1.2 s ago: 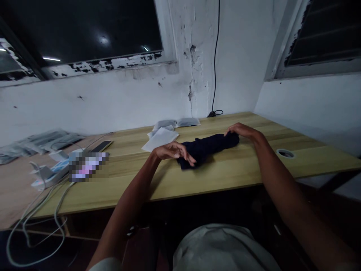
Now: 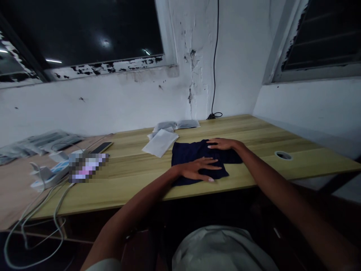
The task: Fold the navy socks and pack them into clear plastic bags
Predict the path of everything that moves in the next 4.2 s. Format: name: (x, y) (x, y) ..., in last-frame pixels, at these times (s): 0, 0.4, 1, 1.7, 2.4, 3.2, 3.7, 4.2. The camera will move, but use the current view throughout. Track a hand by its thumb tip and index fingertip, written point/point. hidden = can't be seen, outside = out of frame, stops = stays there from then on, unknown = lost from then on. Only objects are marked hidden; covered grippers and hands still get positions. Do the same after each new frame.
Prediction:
navy sock: (203, 154) (202, 157) (200, 157) (197, 157) (199, 155) (200, 145) (189, 146) (198, 143)
frosted plastic bag: (160, 142) (160, 142) (150, 140) (132, 157) stops
left hand: (213, 180)/(222, 168) (179, 151)/(183, 147) (166, 150)/(167, 148) (167, 162)/(181, 161) (173, 162)/(180, 163) (179, 155)/(170, 156) (176, 143)/(174, 144) (202, 170)/(206, 156)
right hand: (208, 148)/(205, 144) (219, 138)/(213, 133) unknown

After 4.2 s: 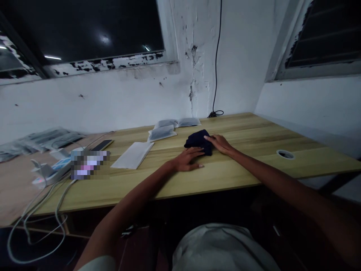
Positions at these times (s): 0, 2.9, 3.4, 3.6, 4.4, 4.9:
navy sock: (199, 141) (194, 163) (195, 166) (196, 165) (194, 155) (194, 149)
frosted plastic bag: (133, 155) (202, 143) (200, 143) (199, 143) (198, 141) (195, 142)
left hand: (202, 168)/(206, 155) (191, 156)/(193, 151) (189, 153)/(193, 147) (190, 153)/(194, 144) (199, 157)/(208, 144) (189, 151)/(189, 147)
right hand: (205, 137)/(208, 143) (199, 160)/(188, 162) (199, 161)/(189, 162) (200, 162)/(188, 162) (201, 152)/(198, 152) (201, 151)/(201, 139)

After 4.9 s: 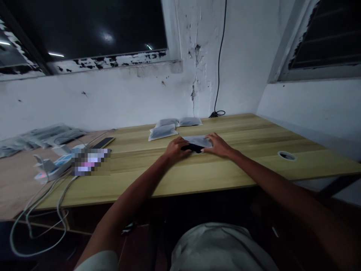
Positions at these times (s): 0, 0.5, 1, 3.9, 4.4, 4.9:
frosted plastic bag: (196, 142) (193, 145) (191, 146) (193, 125) stops
left hand: (190, 150)/(190, 146) (185, 151)/(186, 149) (190, 156)/(192, 156) unknown
right hand: (202, 151)/(202, 138) (205, 150)/(200, 150) (200, 157)/(198, 159) unknown

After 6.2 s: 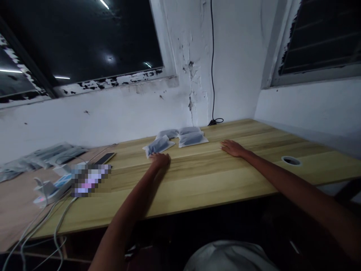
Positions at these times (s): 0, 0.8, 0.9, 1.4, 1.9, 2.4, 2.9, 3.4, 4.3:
frosted plastic bag: (159, 146) (196, 148) (196, 145) (197, 144) (200, 144) (195, 144) (197, 147) (197, 148) (185, 148)
navy sock: hidden hidden hidden hidden hidden hidden (199, 152) (195, 154) (209, 151)
left hand: (167, 154)/(160, 155) (204, 165)/(201, 168) (205, 161)/(201, 164) (189, 157)/(189, 156) (197, 159)/(198, 156) (180, 150)/(181, 149) (188, 157)/(186, 154) (184, 153)/(188, 152) (199, 155)/(202, 149)
right hand: (221, 148)/(219, 144) (221, 148)/(219, 144) (220, 148)/(219, 144) (209, 154)/(203, 147) (200, 159)/(198, 158) (214, 145)/(212, 145) (210, 149)/(210, 147) (208, 153)/(206, 151) (213, 147)/(213, 148)

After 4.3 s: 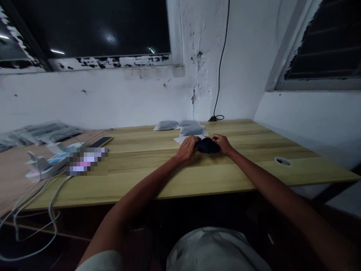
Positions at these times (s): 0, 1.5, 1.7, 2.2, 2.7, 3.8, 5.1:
frosted plastic bag: (184, 139) (232, 138) stops
navy sock: (207, 145) (193, 152) (189, 152) (196, 156) (196, 148) (198, 158) (194, 158)
left hand: (197, 147)/(201, 142) (185, 140)/(187, 139) (172, 140)/(172, 138) (184, 150)/(179, 145) (166, 144)/(165, 142) (165, 162)/(170, 157) (168, 145)/(165, 140)
right hand: (212, 142)/(211, 142) (202, 148)/(202, 144) (197, 158)/(193, 149) (202, 161)/(196, 146) (225, 147)/(220, 150) (216, 139)/(214, 140) (213, 143)/(214, 141)

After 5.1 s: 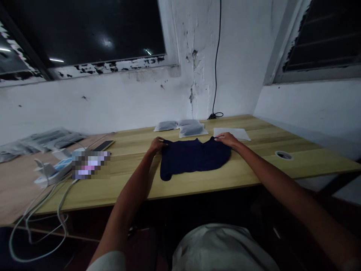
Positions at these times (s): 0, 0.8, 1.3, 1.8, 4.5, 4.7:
frosted plastic bag: (235, 134) (235, 134) (235, 134) (235, 134) (207, 144) (204, 142)
navy sock: (195, 157) (197, 162) (204, 155) (200, 165) (193, 156) (196, 155)
left hand: (169, 146)/(165, 140) (169, 159)/(172, 157) (176, 167)/(185, 156) (183, 164)/(190, 161) (195, 152)/(197, 142) (193, 154)/(197, 140)
right hand: (213, 140)/(214, 138) (228, 149)/(218, 144) (224, 133)/(227, 134) (201, 160)/(199, 159) (199, 162)/(189, 155) (204, 156)/(191, 152)

